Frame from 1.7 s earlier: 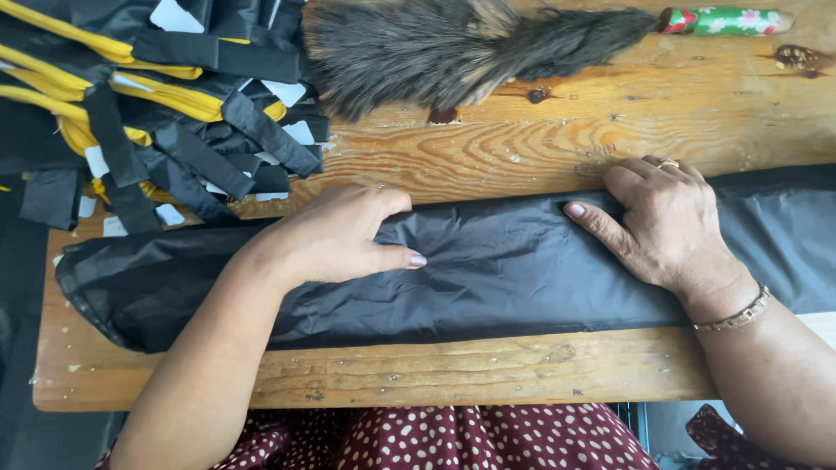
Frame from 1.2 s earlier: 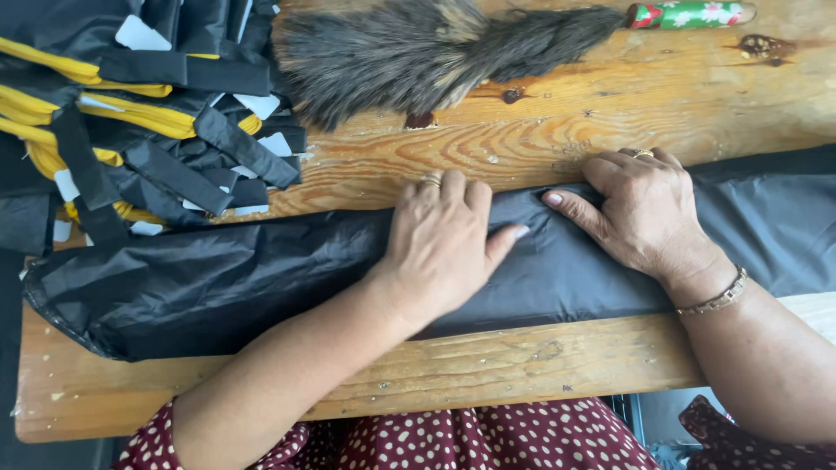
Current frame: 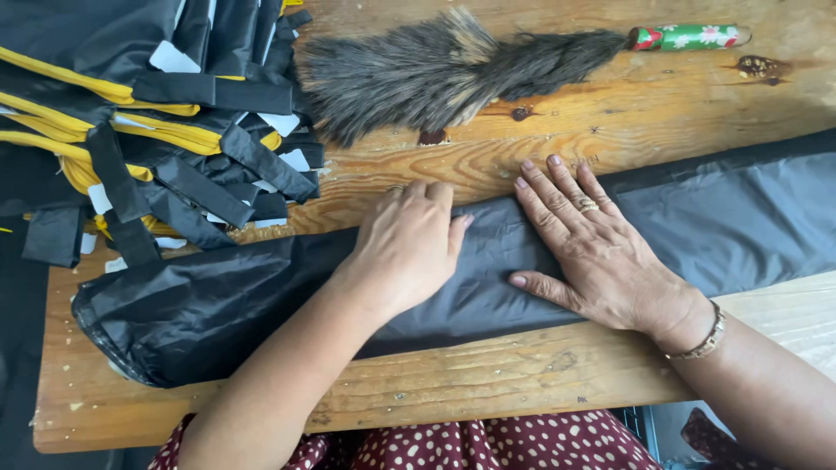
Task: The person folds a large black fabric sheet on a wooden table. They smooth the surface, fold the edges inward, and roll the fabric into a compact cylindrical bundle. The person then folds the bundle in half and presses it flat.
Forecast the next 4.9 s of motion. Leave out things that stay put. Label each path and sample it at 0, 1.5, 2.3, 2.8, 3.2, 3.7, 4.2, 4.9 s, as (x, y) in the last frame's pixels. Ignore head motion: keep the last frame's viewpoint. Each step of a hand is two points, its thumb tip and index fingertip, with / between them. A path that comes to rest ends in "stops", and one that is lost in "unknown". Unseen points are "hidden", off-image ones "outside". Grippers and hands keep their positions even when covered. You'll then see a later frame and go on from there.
large black fabric sheet with yellow patch: (503, 265) (528, 255) (560, 283) (572, 295) (569, 297) (565, 296) (571, 291) (571, 283)
left hand: (468, 215)/(445, 208) (484, 253)/(434, 189) (484, 258)/(460, 238) (465, 263)/(427, 239) (446, 263)/(427, 260) (397, 265)/(375, 265) (385, 254)/(371, 255) (538, 298)/(503, 216)
right hand: (513, 282)/(516, 185) (508, 288)/(519, 187) (542, 266)/(544, 216) (551, 270)/(541, 235) (507, 282)/(519, 249) (513, 256)/(528, 253) (515, 253)/(541, 239) (517, 274)/(493, 211)

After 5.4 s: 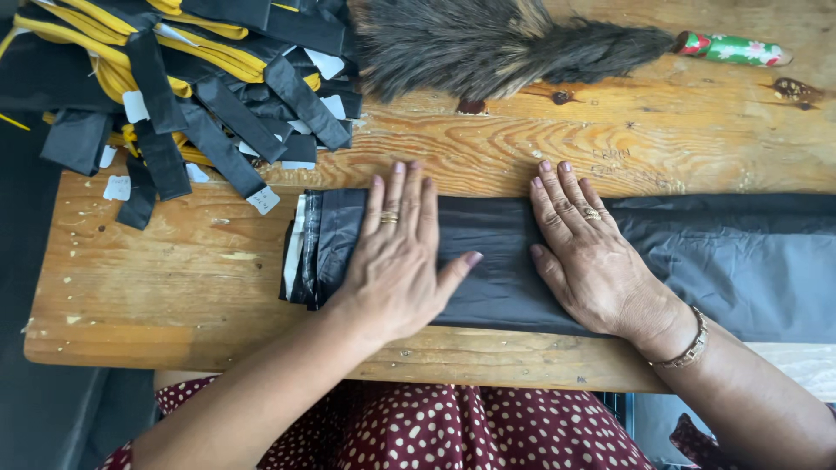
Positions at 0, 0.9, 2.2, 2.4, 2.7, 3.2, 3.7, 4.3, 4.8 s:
large black fabric sheet with yellow patch: (607, 266) (615, 269) (610, 265) (612, 267) (614, 263) (597, 269) (537, 299) (488, 295) (449, 289)
left hand: (478, 251)/(429, 177) (497, 243)/(431, 172) (506, 240)/(448, 164) (498, 235)/(430, 163) (578, 292)/(537, 185) (530, 283)/(496, 199) (519, 336)/(486, 235) (527, 311)/(506, 224) (456, 308)/(445, 226)
right hand: (537, 251)/(532, 184) (531, 254)/(532, 183) (533, 250)/(536, 181) (531, 252)/(534, 183) (530, 253)/(532, 185) (595, 238)/(626, 165) (516, 295)/(528, 215) (517, 273)/(536, 200) (567, 262)/(623, 264)

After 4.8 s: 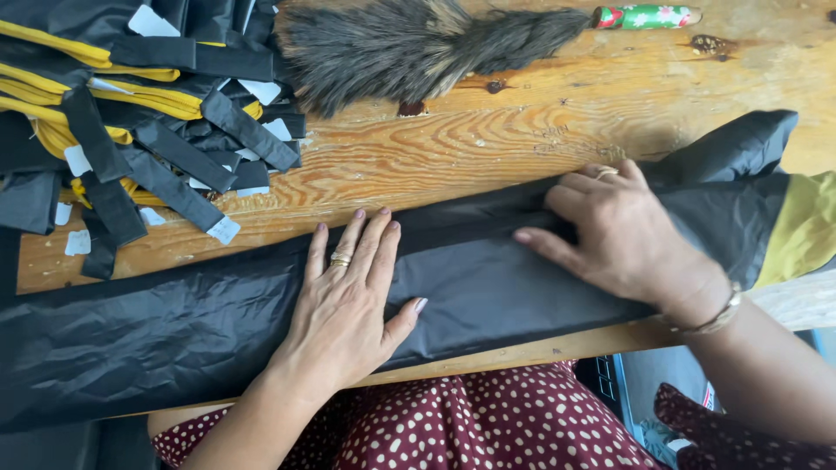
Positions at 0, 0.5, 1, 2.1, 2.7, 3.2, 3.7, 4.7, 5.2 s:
large black fabric sheet with yellow patch: (411, 285) (399, 293) (409, 288) (409, 301) (401, 298) (396, 294) (404, 290) (394, 282) (371, 284)
left hand: (421, 301)/(396, 225) (494, 308)/(469, 220) (493, 300)/(475, 335) (501, 330)/(472, 299) (509, 245)/(449, 214) (475, 230)/(408, 248) (458, 245)/(418, 244) (452, 271)/(452, 229) (528, 272)/(470, 212)
right hand: (519, 239)/(572, 232) (507, 278)/(536, 245) (595, 298)/(566, 225) (555, 394)/(593, 339) (529, 308)/(599, 291) (547, 299)/(620, 296) (595, 313)/(611, 300) (558, 246)/(580, 229) (514, 274)/(560, 246)

